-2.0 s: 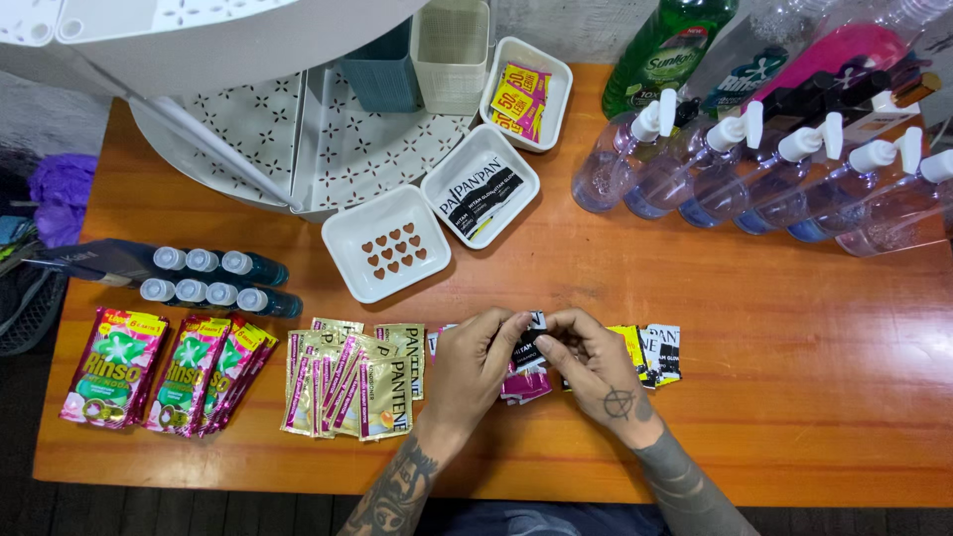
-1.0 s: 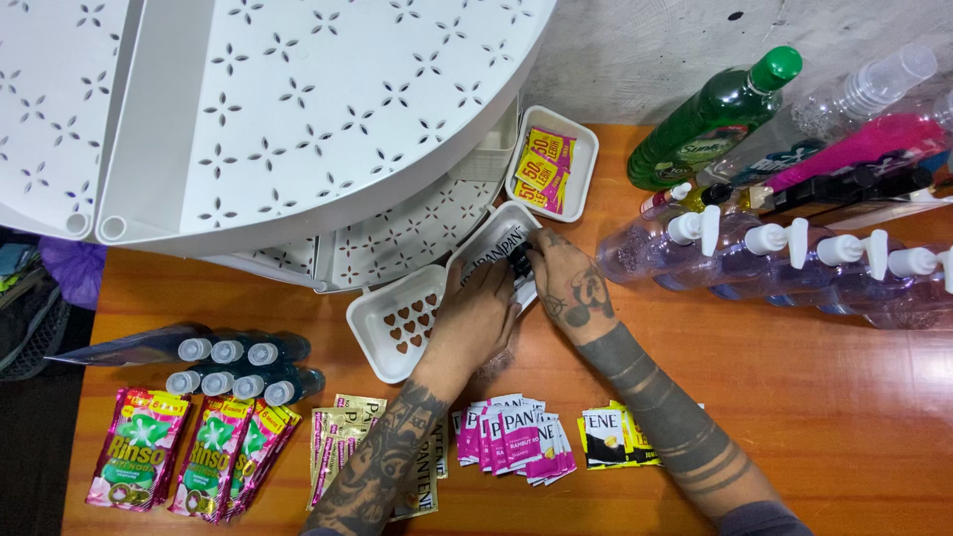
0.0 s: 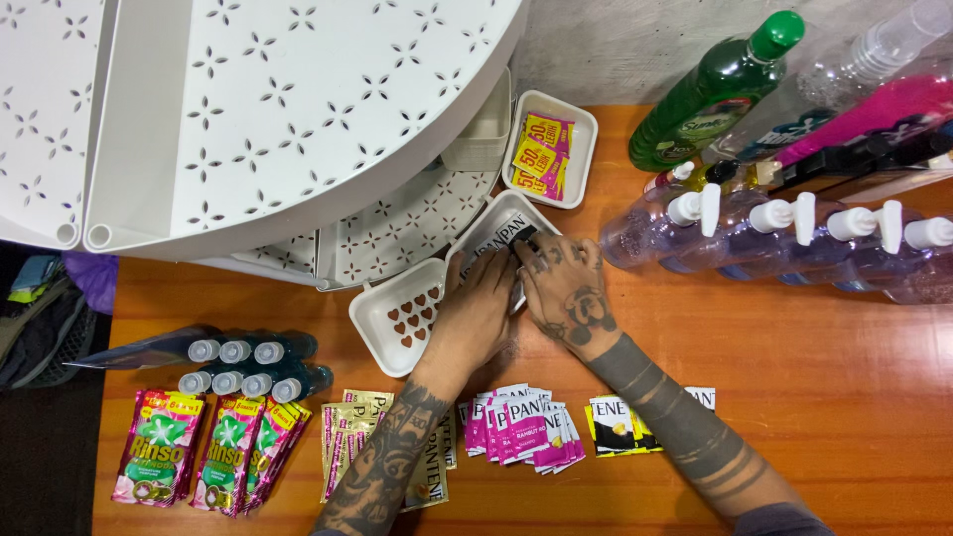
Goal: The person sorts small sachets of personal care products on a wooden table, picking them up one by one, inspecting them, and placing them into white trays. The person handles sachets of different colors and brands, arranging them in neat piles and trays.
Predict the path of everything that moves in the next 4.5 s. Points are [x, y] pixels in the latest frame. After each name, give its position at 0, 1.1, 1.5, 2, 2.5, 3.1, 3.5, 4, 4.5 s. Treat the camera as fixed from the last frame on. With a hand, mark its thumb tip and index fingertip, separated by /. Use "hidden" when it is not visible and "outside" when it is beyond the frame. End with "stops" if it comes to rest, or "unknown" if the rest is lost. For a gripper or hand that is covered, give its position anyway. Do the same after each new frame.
black and white Pantene sachet (TENE): [610, 423] [613, 423] [615, 429] [589, 448] [542, 440] [535, 436] [531, 434] [582, 467] [584, 412]
left hand: [516, 302]/[509, 260] [590, 450]/[613, 388] [605, 442]/[626, 402] [592, 426]/[617, 385] [499, 423]/[527, 377] [538, 440]/[598, 402] [473, 430]/[535, 396] [578, 458]/[578, 447] [566, 441]/[573, 449]
right hand: [524, 274]/[520, 243] [618, 455]/[630, 426] [633, 445]/[642, 436] [618, 518]/[671, 453] [547, 490]/[557, 437] outside/[559, 455] [545, 533]/[556, 465] [594, 455]/[594, 456] [595, 436]/[587, 430]

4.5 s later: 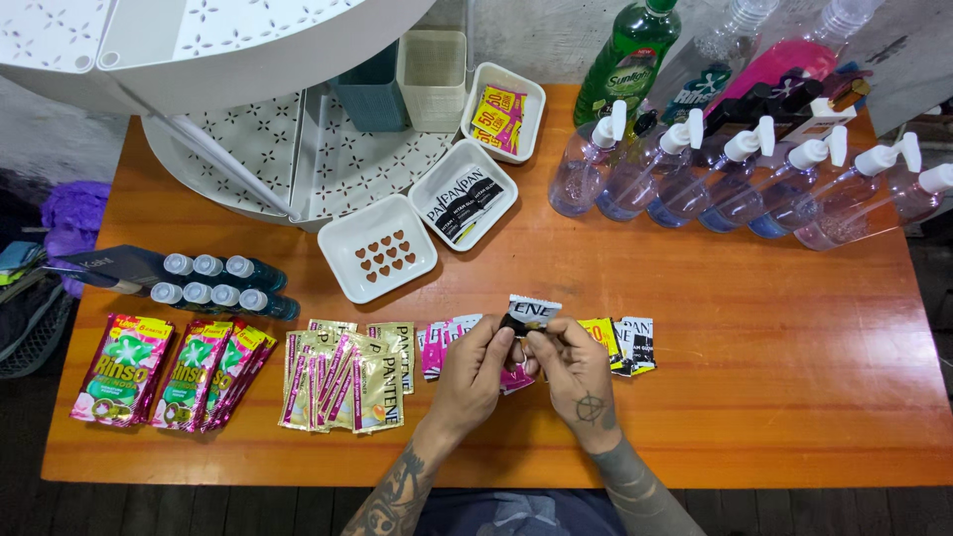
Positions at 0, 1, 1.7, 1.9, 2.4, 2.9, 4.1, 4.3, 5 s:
black and white Pantene sachet (TENE): [529, 320] [508, 350] [457, 194] [435, 204] [434, 212] [435, 213] [448, 214] stops
yellow and black 50% sachet: hidden hidden hidden hidden hidden hidden [586, 323] [586, 323] [604, 334]
left hand: [508, 332]/[517, 345] [500, 324]/[488, 349] [442, 332]/[443, 347] [438, 332]/[439, 347] [439, 328]/[440, 341] [444, 328]/[446, 341] [521, 393]/[518, 386] [536, 405]/[532, 397] [554, 398]/[549, 388]
right hand: [536, 335]/[531, 334] [517, 342]/[516, 339] [473, 185]/[474, 180] [449, 193]/[444, 179] [447, 208]/[444, 190] [447, 231]/[439, 208] [553, 351]/[556, 312] [562, 360]/[575, 313] [604, 344]/[617, 338]

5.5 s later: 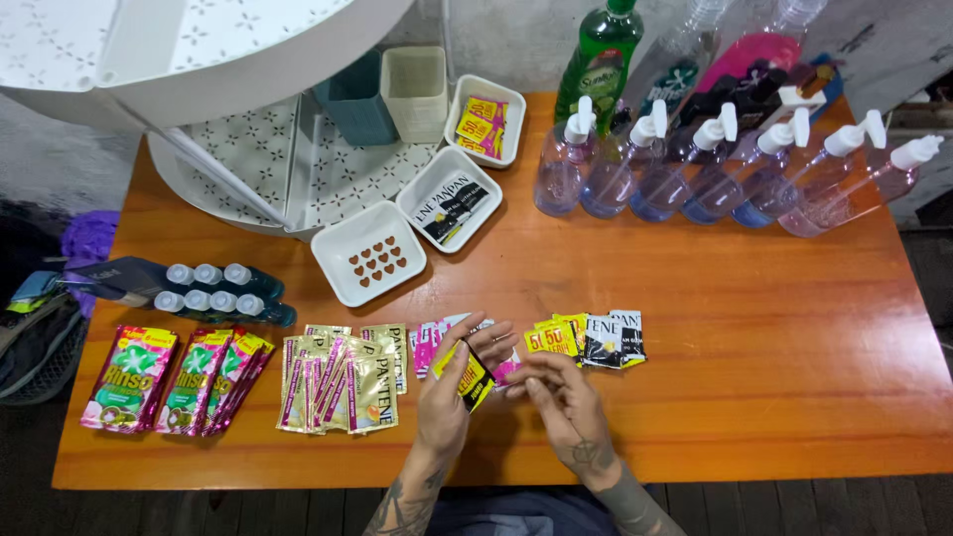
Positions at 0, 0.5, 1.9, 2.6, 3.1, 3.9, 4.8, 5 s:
yellow and black 50% sachet: [466, 375] [432, 358] [477, 340] [455, 351] [441, 358] [493, 336] [496, 368] [490, 365]
left hand: [459, 343]/[484, 315] [404, 324]/[436, 292] [451, 331]/[447, 283] [454, 341]/[491, 296] [421, 331]/[451, 289] [478, 340]/[487, 336] [491, 345]/[482, 363] [480, 336]/[474, 363]
right hand: [527, 381]/[524, 357] [454, 458]/[446, 382] [483, 353]/[483, 314] [452, 424]/[461, 324] [476, 405]/[468, 372] [514, 340]/[514, 358] [512, 342]/[511, 352] [511, 341]/[502, 348]

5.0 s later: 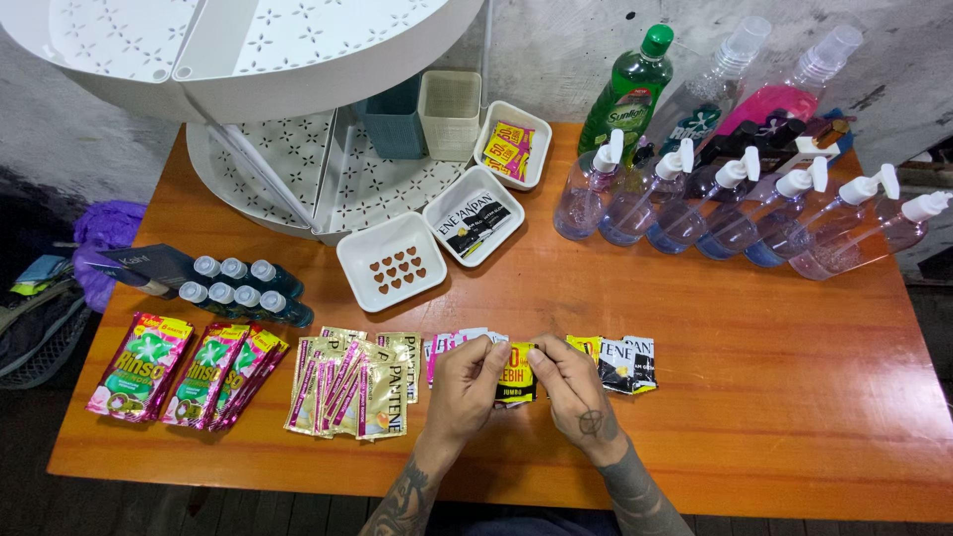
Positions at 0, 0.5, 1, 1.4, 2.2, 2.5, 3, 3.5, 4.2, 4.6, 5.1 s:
yellow and black 50% sachet: [515, 374] [505, 356] [519, 336] [538, 253] [465, 217] [463, 217] [461, 216] [470, 219] stops
black and white Pantene sachet (TENE): [616, 363] [616, 363] [616, 363] [616, 363] [616, 363] [616, 363] [616, 363] [616, 363] [614, 355] [619, 362] [483, 386]
left hand: [504, 346]/[496, 372] [498, 352]/[485, 377] [503, 357]/[503, 364] [465, 350]/[470, 345] [464, 350]/[465, 344] [466, 350]/[467, 345] [467, 348]/[472, 348] [502, 356]/[505, 355] [569, 399]/[567, 394] [559, 398]/[554, 370] [474, 357]/[499, 326]
right hand: [535, 353]/[525, 360] [521, 337]/[521, 347] [539, 343]/[533, 342] [559, 261]/[554, 242] [479, 216]/[482, 202] [482, 214]/[480, 202] [464, 252]/[461, 229] [562, 271]/[552, 247] [608, 360]/[628, 340] [617, 369]/[635, 341] [492, 420]/[532, 349]

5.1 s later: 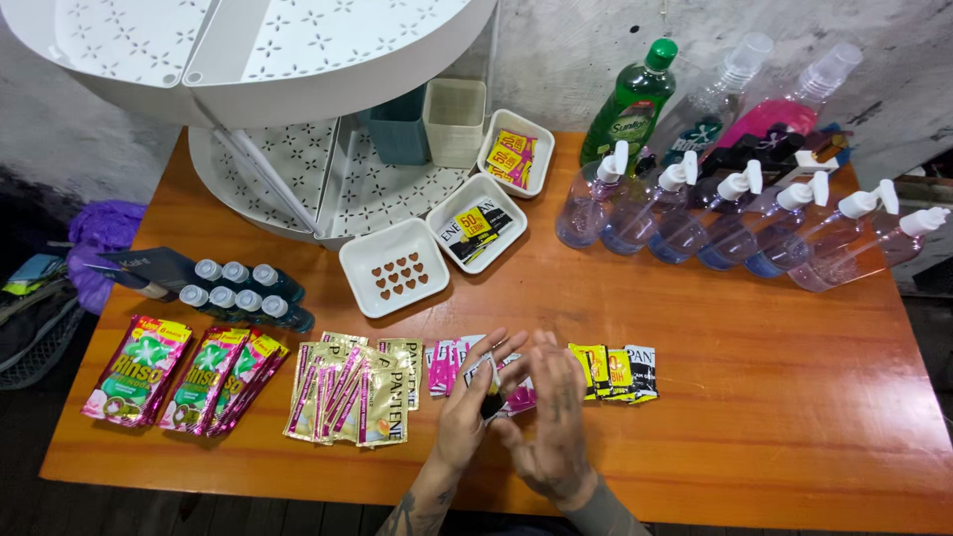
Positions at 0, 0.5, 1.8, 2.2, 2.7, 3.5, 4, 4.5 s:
black and white Pantene sachet (TENE): [488, 390] [446, 368] [494, 375] [519, 384] [537, 370] [522, 402] [522, 354] [527, 358]
left hand: [480, 361]/[504, 331] [423, 363]/[445, 314] [468, 369]/[492, 342] [507, 366]/[502, 375] [530, 382]/[520, 396] [517, 376]/[508, 391] [510, 369]/[500, 389] [511, 382]/[519, 390]
right hand: [499, 422]/[538, 354] [469, 427]/[483, 379] [503, 409]/[510, 372] [536, 370]/[539, 375] [551, 356]/[546, 362] [529, 378]/[530, 388] [532, 367]/[530, 370] [536, 375]/[528, 380]

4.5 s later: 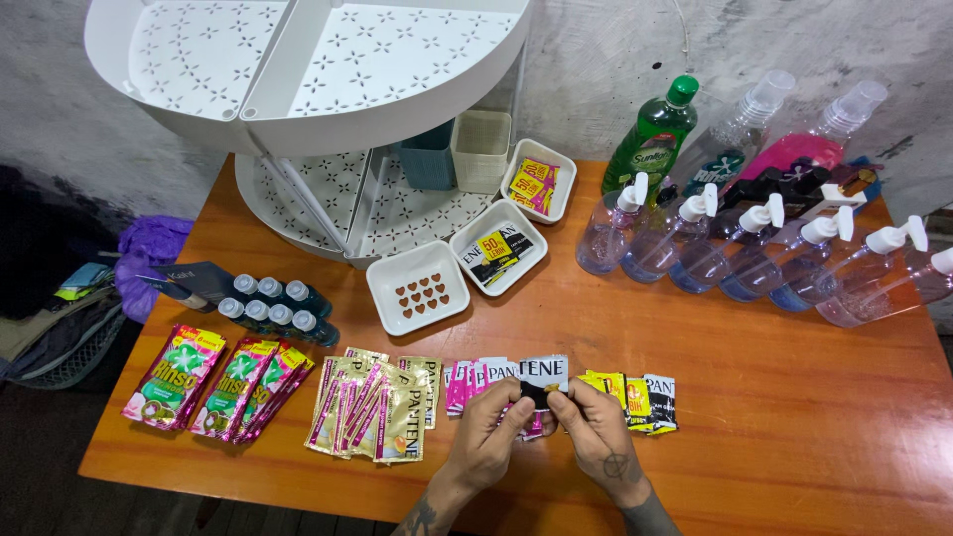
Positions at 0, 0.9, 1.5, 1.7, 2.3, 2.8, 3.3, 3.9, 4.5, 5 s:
black and white Pantene sachet (TENE): [543, 380] [537, 422] [537, 409] [538, 411] [562, 370] [525, 238] [503, 232] [498, 235] [500, 225] [516, 239]
left hand: [527, 402]/[535, 411] [528, 396]/[527, 403] [530, 389]/[525, 398] [533, 392]/[513, 407] [528, 375]/[510, 381] [487, 274]/[494, 250] [486, 279]/[488, 253] [490, 281]/[489, 251] [482, 274]/[486, 241] [519, 353]/[533, 317]
right hand: [552, 397]/[544, 402] [546, 393]/[551, 398] [547, 388]/[547, 393] [547, 387]/[550, 392] [581, 367]/[578, 364] [534, 230]/[539, 215] [511, 225]/[510, 217] [512, 237]/[509, 229] [506, 258]/[502, 236] [588, 326]/[583, 301]

